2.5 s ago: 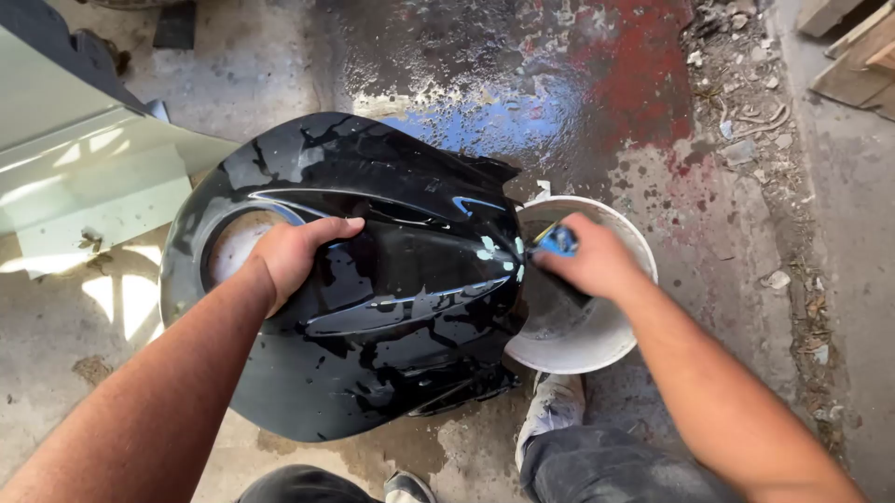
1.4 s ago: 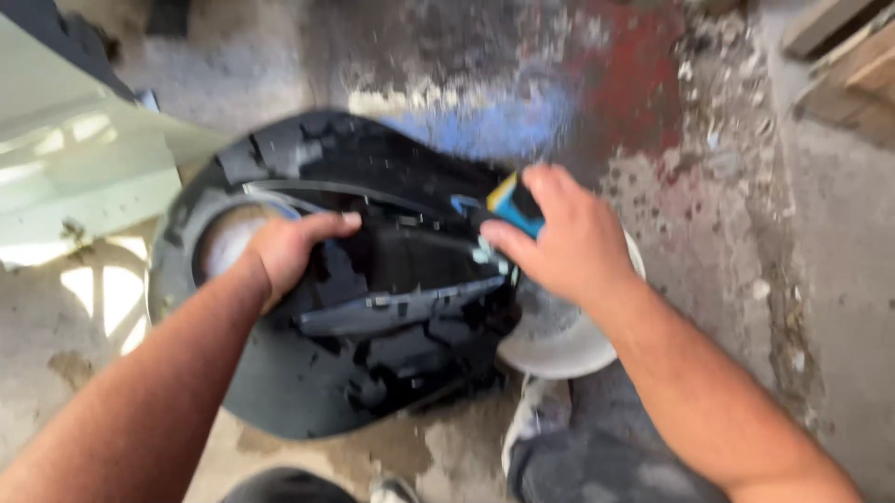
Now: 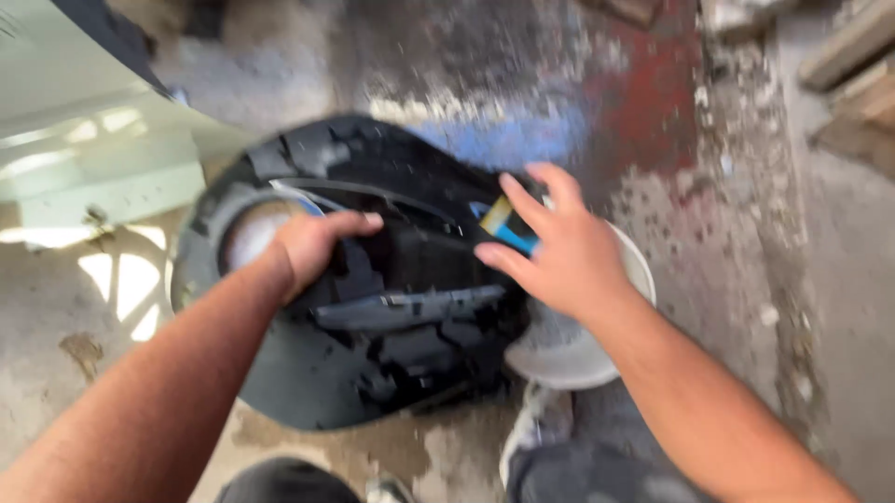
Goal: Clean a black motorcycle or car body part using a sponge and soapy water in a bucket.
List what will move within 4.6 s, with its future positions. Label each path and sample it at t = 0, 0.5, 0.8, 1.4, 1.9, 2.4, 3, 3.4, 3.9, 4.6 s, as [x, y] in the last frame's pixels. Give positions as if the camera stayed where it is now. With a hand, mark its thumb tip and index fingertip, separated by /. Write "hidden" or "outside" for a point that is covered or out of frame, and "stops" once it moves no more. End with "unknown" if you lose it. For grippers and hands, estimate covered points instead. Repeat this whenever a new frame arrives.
black motorcycle tank cover: [354, 272] [360, 267] [378, 263] [383, 265] [357, 274] [356, 278] [354, 271] [361, 265] [355, 264] [349, 269]
blue sponge block: [513, 228] [511, 227] [519, 217] [584, 237] [570, 238] [553, 239] [523, 258] [538, 231] [537, 233] [526, 270]
black and yellow sandpaper sheet: [503, 219] [505, 220] [509, 216] [591, 268] [532, 267] [560, 250] [515, 249] [535, 226] [534, 225] [521, 281]
left hand: [395, 232]/[358, 238] [390, 221]/[357, 227] [368, 202]/[323, 258] [331, 193]/[322, 249] [377, 220]/[332, 260] [374, 202]/[339, 246] [385, 194]/[352, 237] [395, 189]/[358, 231] [388, 188]/[350, 233] [384, 189]/[345, 237]
right hand: [480, 256]/[506, 178] [484, 255]/[514, 183] [495, 244]/[521, 179] [572, 249]/[593, 226] [520, 301]/[519, 277] [547, 249]/[551, 227] [485, 273]/[526, 240] [505, 242]/[543, 215] [504, 244]/[543, 219] [493, 287]/[527, 253]

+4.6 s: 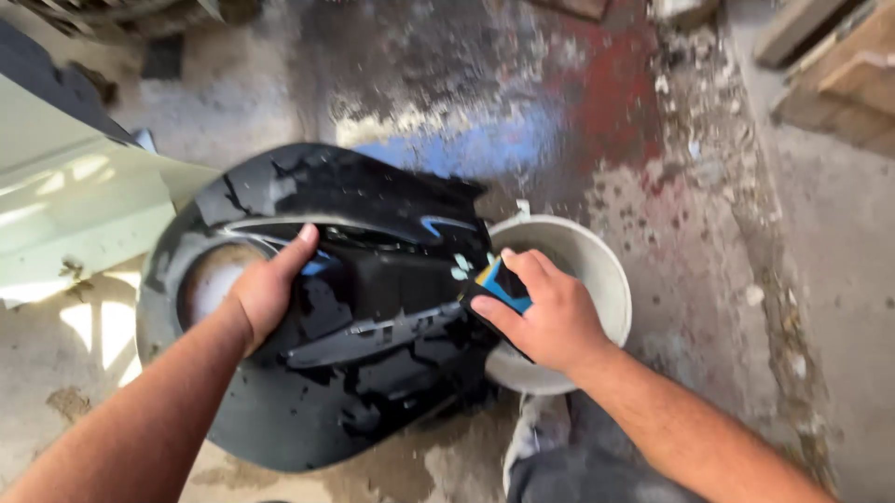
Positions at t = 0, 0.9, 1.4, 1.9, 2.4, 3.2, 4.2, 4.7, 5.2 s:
blue sponge block: [505, 285] [522, 257] [518, 265] [511, 265] [514, 273] [508, 290] [507, 285] [543, 303] [520, 342]
black and yellow sandpaper sheet: [501, 296] [517, 280] [520, 287] [515, 285] [514, 280] [514, 325] [509, 325] [567, 327] [552, 360]
right hand: [473, 306]/[504, 267] [494, 270]/[526, 236] [488, 281]/[523, 246] [476, 281]/[514, 249] [477, 292]/[517, 270] [489, 301]/[512, 289] [489, 299]/[514, 294] [543, 285]/[532, 276] [518, 342]/[509, 297]

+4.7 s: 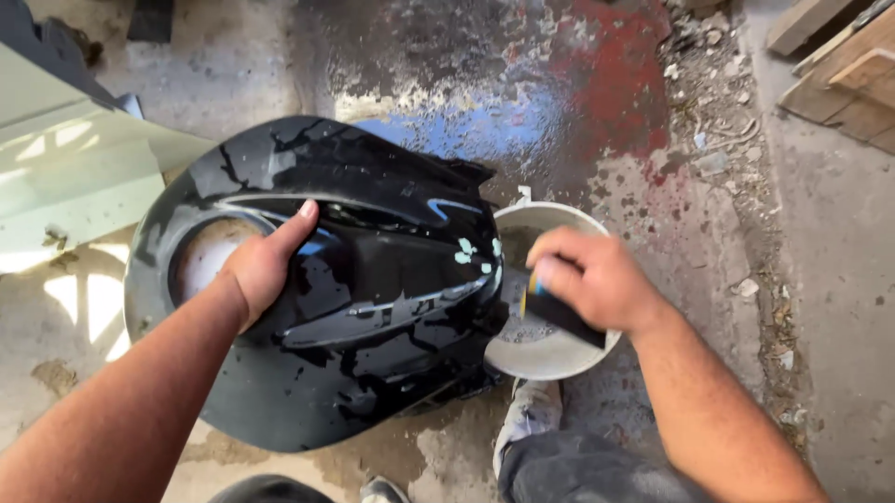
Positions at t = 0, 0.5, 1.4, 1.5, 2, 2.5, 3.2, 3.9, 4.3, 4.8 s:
blue sponge block: [540, 286] [516, 324] [530, 327] [552, 304] [533, 290] [531, 268] [527, 228] [521, 228] [513, 224] [522, 239]
black and yellow sandpaper sheet: [562, 310] [546, 342] [558, 345] [562, 334] [540, 315] [531, 293] [514, 254] [511, 223] [503, 213] [515, 228]
left hand: [342, 201]/[303, 252] [345, 198]/[312, 249] [340, 199]/[307, 247] [344, 200]/[309, 246] [339, 198]/[303, 247] [340, 196]/[303, 248] [343, 198]/[307, 245] [342, 189]/[312, 239] [345, 197]/[319, 243] [348, 194]/[311, 241]
right hand: [541, 268]/[530, 259] [514, 323]/[507, 278] [533, 335]/[536, 308] [543, 327]/[537, 293] [513, 313]/[533, 280] [516, 279]/[523, 285] [490, 240]/[530, 206] [487, 249]/[521, 196] [472, 242]/[511, 180] [485, 258]/[529, 211]

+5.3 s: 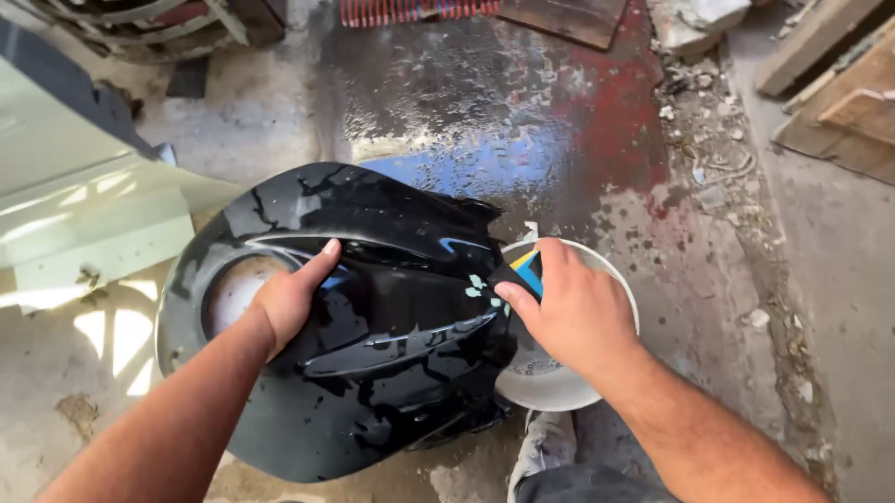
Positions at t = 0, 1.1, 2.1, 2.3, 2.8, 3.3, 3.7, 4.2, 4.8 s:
blue sponge block: [529, 274] [523, 271] [581, 272] [591, 275] [584, 319] [608, 314] [570, 272] [516, 275] [514, 292]
black and yellow sandpaper sheet: [517, 270] [511, 273] [569, 296] [566, 295] [553, 319] [573, 311] [558, 299] [510, 302] [518, 298]
right hand: [507, 292]/[543, 253] [497, 295]/[526, 249] [544, 321]/[565, 249] [539, 317]/[567, 268] [529, 313]/[568, 321] [544, 307]/[588, 312] [542, 293]/[542, 241] [516, 299]/[524, 298] [502, 353]/[524, 277]

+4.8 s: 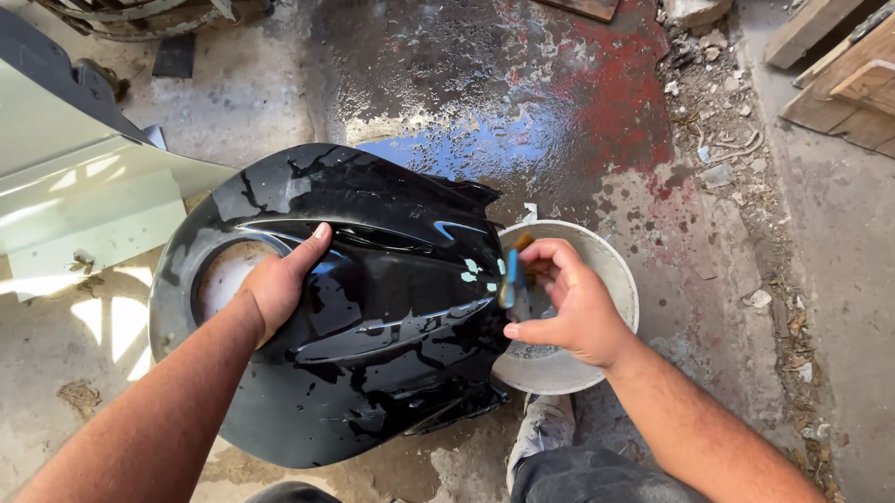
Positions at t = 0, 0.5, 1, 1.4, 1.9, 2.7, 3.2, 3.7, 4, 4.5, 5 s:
blue sponge block: [512, 277] [610, 259] [469, 329] [420, 311] [526, 240] [476, 280] [497, 272] [488, 278] [467, 285] [507, 258] [526, 262]
black and yellow sandpaper sheet: [516, 282] [586, 275] [471, 293] [455, 321] [441, 285] [497, 226] [483, 269] [494, 287] [486, 298] [515, 293] [535, 280]
left hand: [353, 223]/[321, 272] [337, 243]/[307, 288] [414, 294]/[474, 302] [427, 333]/[443, 303] [388, 325]/[421, 305] [425, 294]/[485, 273] [433, 320]/[487, 279] [471, 344]/[457, 272] [488, 364]/[441, 292] [514, 329]/[475, 294] [378, 282]/[338, 298]
right hand: [501, 338]/[522, 261] [568, 352]/[609, 232] [493, 353]/[475, 329] [497, 430]/[460, 382] [566, 240]/[561, 205] [508, 280]/[514, 223] [485, 321]/[518, 237] [494, 316]/[489, 272] [501, 373]/[518, 234] [524, 297]/[502, 228] [519, 289]/[546, 281]

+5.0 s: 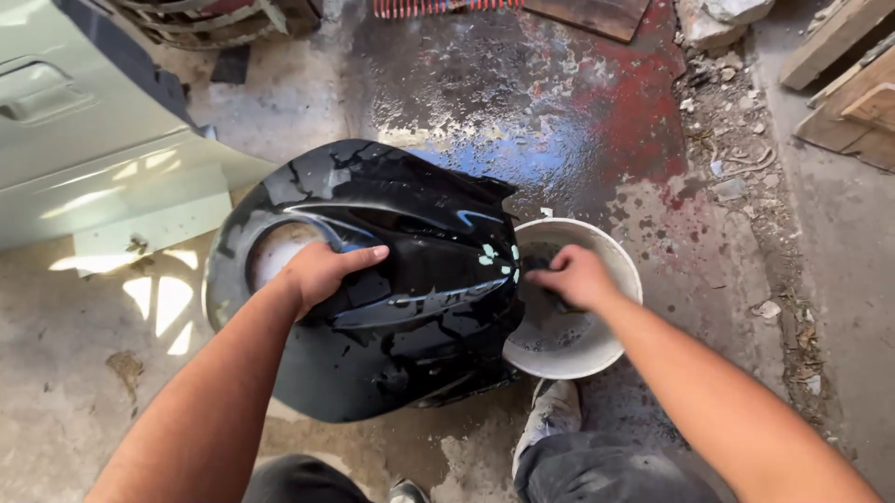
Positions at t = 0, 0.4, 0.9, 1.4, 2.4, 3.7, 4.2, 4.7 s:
black motorcycle tank cover: [364, 279] [362, 280] [363, 278] [352, 275] [328, 324] [363, 276] stops
blue sponge block: [528, 243] [540, 249] [551, 254] [572, 264] [531, 308] [563, 275] [579, 275] [573, 265]
black and yellow sandpaper sheet: [543, 272] [547, 279] [555, 290] [548, 287] [509, 341] [540, 308] [552, 296] [543, 302]
left hand: [394, 259]/[357, 275] [400, 248]/[366, 265] [399, 238]/[370, 254] [396, 233]/[373, 242] [370, 271]/[372, 280] [401, 238]/[385, 244] stops
right hand: [527, 280]/[554, 275] [541, 315]/[550, 297] [539, 251]/[565, 254] [547, 249]/[578, 250] [507, 307]/[549, 297] [543, 268]/[588, 261] [561, 264]/[604, 266] [553, 254]/[597, 253]

